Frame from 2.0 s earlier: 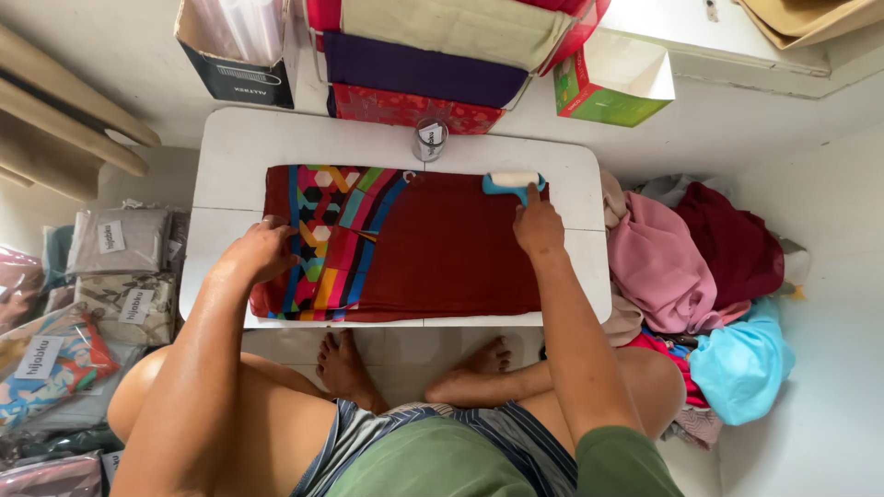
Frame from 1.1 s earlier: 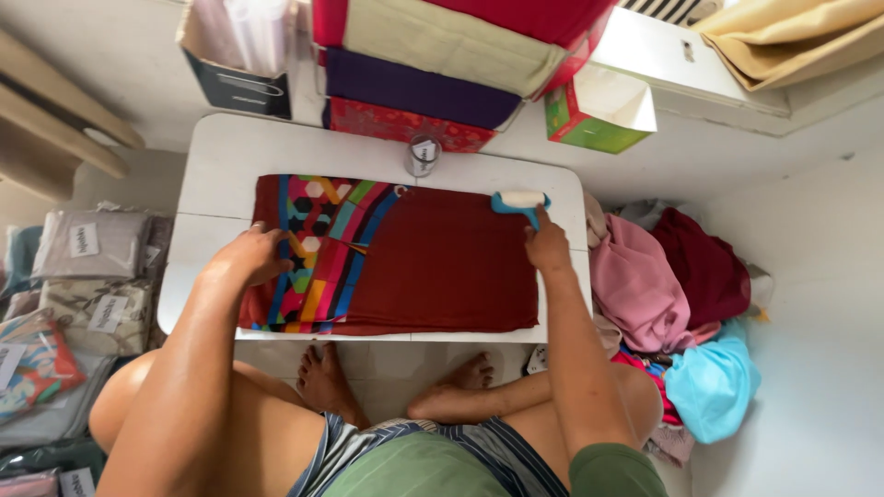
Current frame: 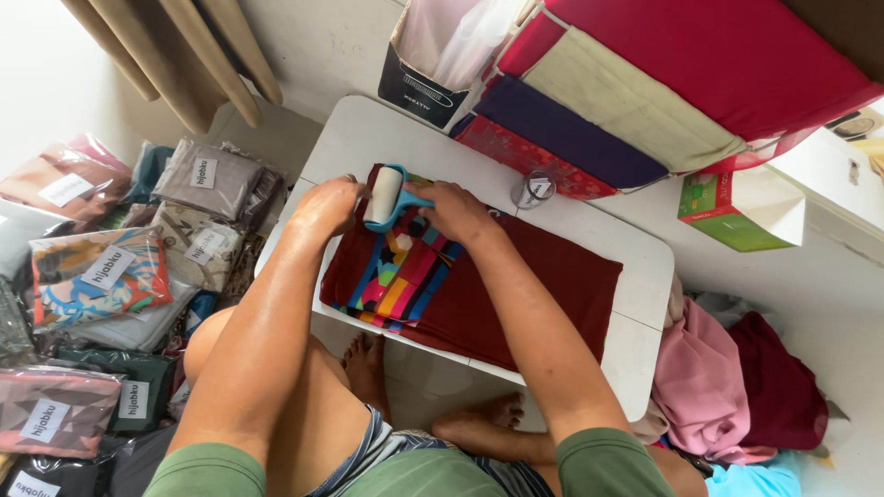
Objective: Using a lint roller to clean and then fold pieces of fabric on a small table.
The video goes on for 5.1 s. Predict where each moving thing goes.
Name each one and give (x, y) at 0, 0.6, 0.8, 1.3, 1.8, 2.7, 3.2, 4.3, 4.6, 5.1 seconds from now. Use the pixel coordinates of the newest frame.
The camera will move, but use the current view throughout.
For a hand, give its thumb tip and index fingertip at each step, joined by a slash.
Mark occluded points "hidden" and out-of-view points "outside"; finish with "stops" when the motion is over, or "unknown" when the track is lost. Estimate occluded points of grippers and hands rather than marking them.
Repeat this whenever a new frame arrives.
blue lint roller: (395, 199) (605, 300) (569, 292) (364, 254) (514, 318) (349, 288) (537, 343) (751, 216) (767, 233) (767, 233)
left hand: (347, 207)/(365, 197) (348, 226)/(354, 217) (350, 227)/(354, 215) (356, 206)/(380, 191) (364, 278)/(381, 219) (359, 234)/(397, 220) (376, 250)/(390, 240) (419, 228)/(429, 209) (442, 225)/(449, 209) (405, 187)/(409, 177)
right hand: (422, 208)/(405, 182) (632, 321)/(624, 300) (596, 305)/(585, 285) (387, 267)/(373, 238) (538, 344)/(530, 317) (379, 306)/(368, 279) (568, 364)/(558, 339) (766, 239)/(792, 221) (620, 259)/(630, 244) (588, 264)/(586, 255)

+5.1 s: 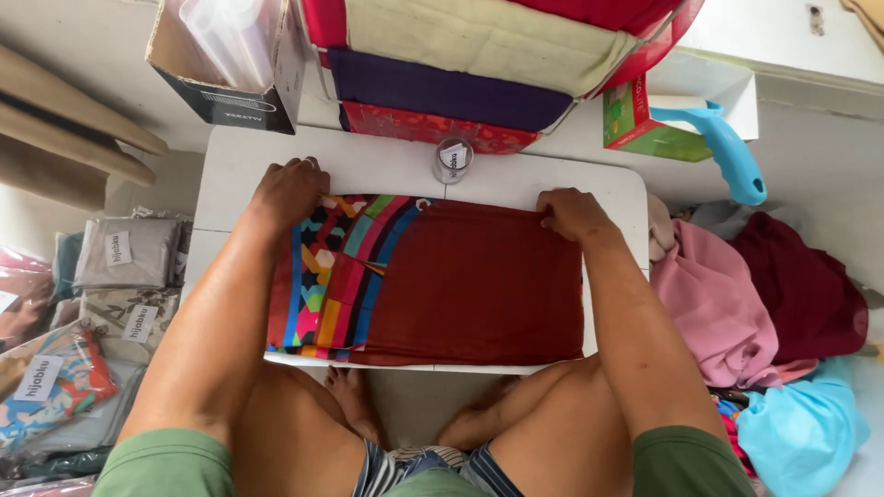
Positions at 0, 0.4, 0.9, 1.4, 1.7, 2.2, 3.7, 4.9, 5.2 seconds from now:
blue lint roller: (716, 135) (716, 135) (716, 135) (716, 135) (716, 135) (716, 135) (706, 126) (569, 262) (556, 261)
maroon scarf with colorful geometric pattern: (425, 282) (419, 249) (423, 286) (422, 284) (419, 289) (422, 278) (414, 273) stops
left hand: (318, 200)/(319, 187) (289, 183)/(289, 170) (270, 298)/(278, 287) (266, 319)/(281, 308) (277, 289)/(290, 273) (297, 242)/(300, 233) (335, 260)/(344, 238) (302, 266)/(311, 245) (302, 264)/(312, 243)
right hand: (543, 222)/(538, 212) (571, 201)/(570, 190) (583, 300)/(576, 294) (573, 328)/(566, 322) (563, 299)/(564, 291) (575, 262)/(572, 251) (726, 200)/(765, 145) (604, 278)/(587, 251) (594, 280)/(574, 253)

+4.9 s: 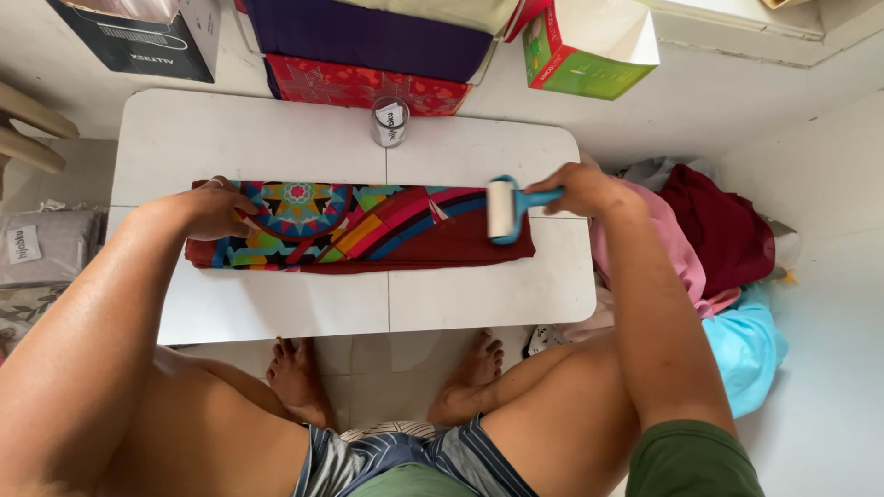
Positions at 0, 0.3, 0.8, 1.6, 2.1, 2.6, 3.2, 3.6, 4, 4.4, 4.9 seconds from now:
blue lint roller: (514, 207) (501, 206) (509, 201) (532, 234) (458, 228) (358, 229) (269, 224) (210, 229) (222, 231) (274, 206) (292, 208)
left hand: (247, 231)/(255, 212) (246, 229)/(257, 211) (238, 236)/(254, 213) (211, 273)/(225, 258) (201, 284)/(218, 262) (214, 239)/(221, 215) (182, 204)/(205, 183) (200, 188)/(210, 172) (202, 183)/(211, 171) (204, 185)/(213, 173) (235, 219)/(244, 202)
right hand: (546, 213)/(528, 192) (536, 216)/(516, 194) (544, 214)/(527, 191) (572, 247)/(548, 226) (480, 237)/(463, 216) (378, 236)/(356, 219) (280, 222)/(255, 210) (224, 232)/(198, 213) (238, 231)/(208, 214) (280, 204)/(258, 192) (317, 212)/(288, 196)

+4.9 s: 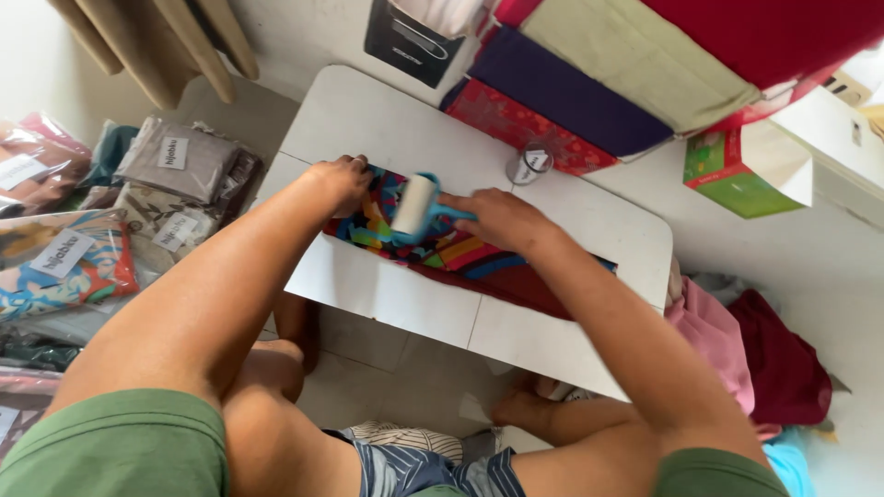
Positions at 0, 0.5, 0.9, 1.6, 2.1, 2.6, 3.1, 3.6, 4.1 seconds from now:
blue lint roller: (424, 207) (525, 237) (611, 267) (542, 265) (604, 292) (607, 296) (534, 266) (447, 239) (394, 215)
left hand: (351, 195)/(362, 182) (331, 213)/(353, 170) (344, 221)/(359, 170) (426, 251)/(443, 219) (490, 279)/(501, 235) (489, 282)/(504, 235) (402, 252)/(412, 198) (353, 202)/(359, 168) (318, 177)/(328, 150)
right hand: (459, 222)/(437, 198) (556, 253)/(537, 227) (641, 278)/(622, 255) (571, 281)/(555, 257) (630, 303)/(613, 284) (637, 310)/(617, 286) (561, 277)/(545, 258) (474, 251)/(454, 230) (417, 220)/(394, 202)

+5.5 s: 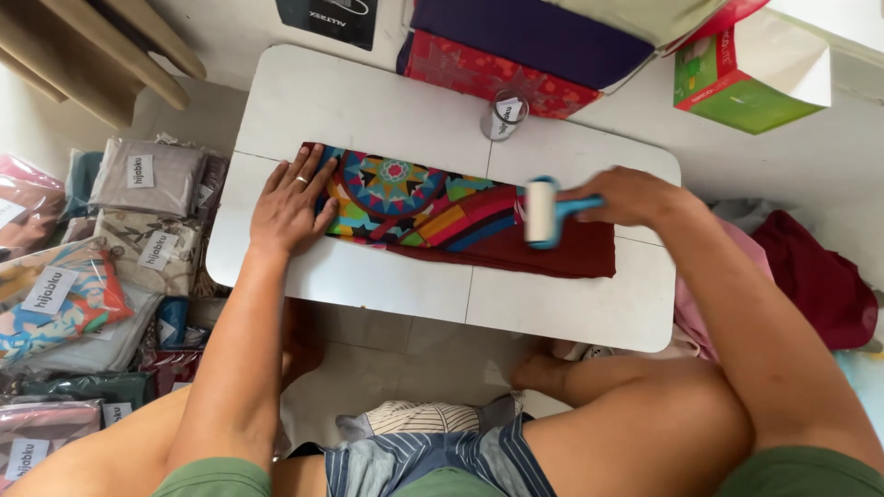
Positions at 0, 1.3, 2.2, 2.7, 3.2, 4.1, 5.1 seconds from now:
blue lint roller: (552, 211) (622, 201) (564, 241) (776, 51) (749, 71) (795, 98) (795, 98)
maroon scarf with colorful geometric pattern: (453, 214) (453, 214) (453, 214) (453, 214) (453, 214) (488, 173) (451, 229)
left hand: (337, 201)/(335, 159) (481, 250)/(490, 204) (481, 248)/(489, 203) (459, 212)/(471, 183) (343, 178)/(365, 152) (339, 141)/(343, 119) (344, 241)/(353, 199)
right hand: (579, 215)/(555, 198) (656, 222)/(638, 198) (600, 257)/(586, 235) (814, 128)/(867, 55) (734, 83)/(818, 24) (650, 199)/(651, 182) (586, 270)/(583, 233)

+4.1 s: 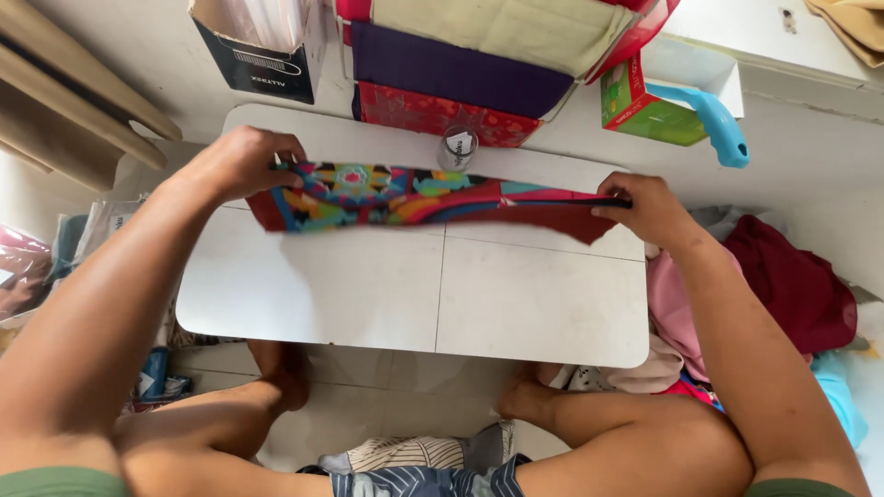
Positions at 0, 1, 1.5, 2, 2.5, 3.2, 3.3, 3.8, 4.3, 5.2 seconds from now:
blue lint roller: (707, 110) (707, 110) (707, 110) (842, 57) (498, 261) (542, 260) (587, 262) (533, 253) (489, 253) (557, 265)
maroon scarf with colorful geometric pattern: (439, 200) (417, 257) (409, 255) stops
left hand: (296, 182)/(299, 162) (310, 276)/(319, 235) (357, 281)/(379, 241) (379, 242)/(376, 206) (362, 270)/(367, 250) (380, 269)/(382, 241) (379, 270)/(382, 242) (363, 276)/(363, 250) stops
right hand: (599, 213)/(598, 196) (550, 286)/(546, 251) (722, 102)/(783, 97) (825, 137)/outside (528, 272)/(516, 254) (575, 267)/(553, 246) (620, 271)/(598, 249) (569, 267)/(551, 243) (522, 263)/(501, 241) (587, 279)/(571, 253)

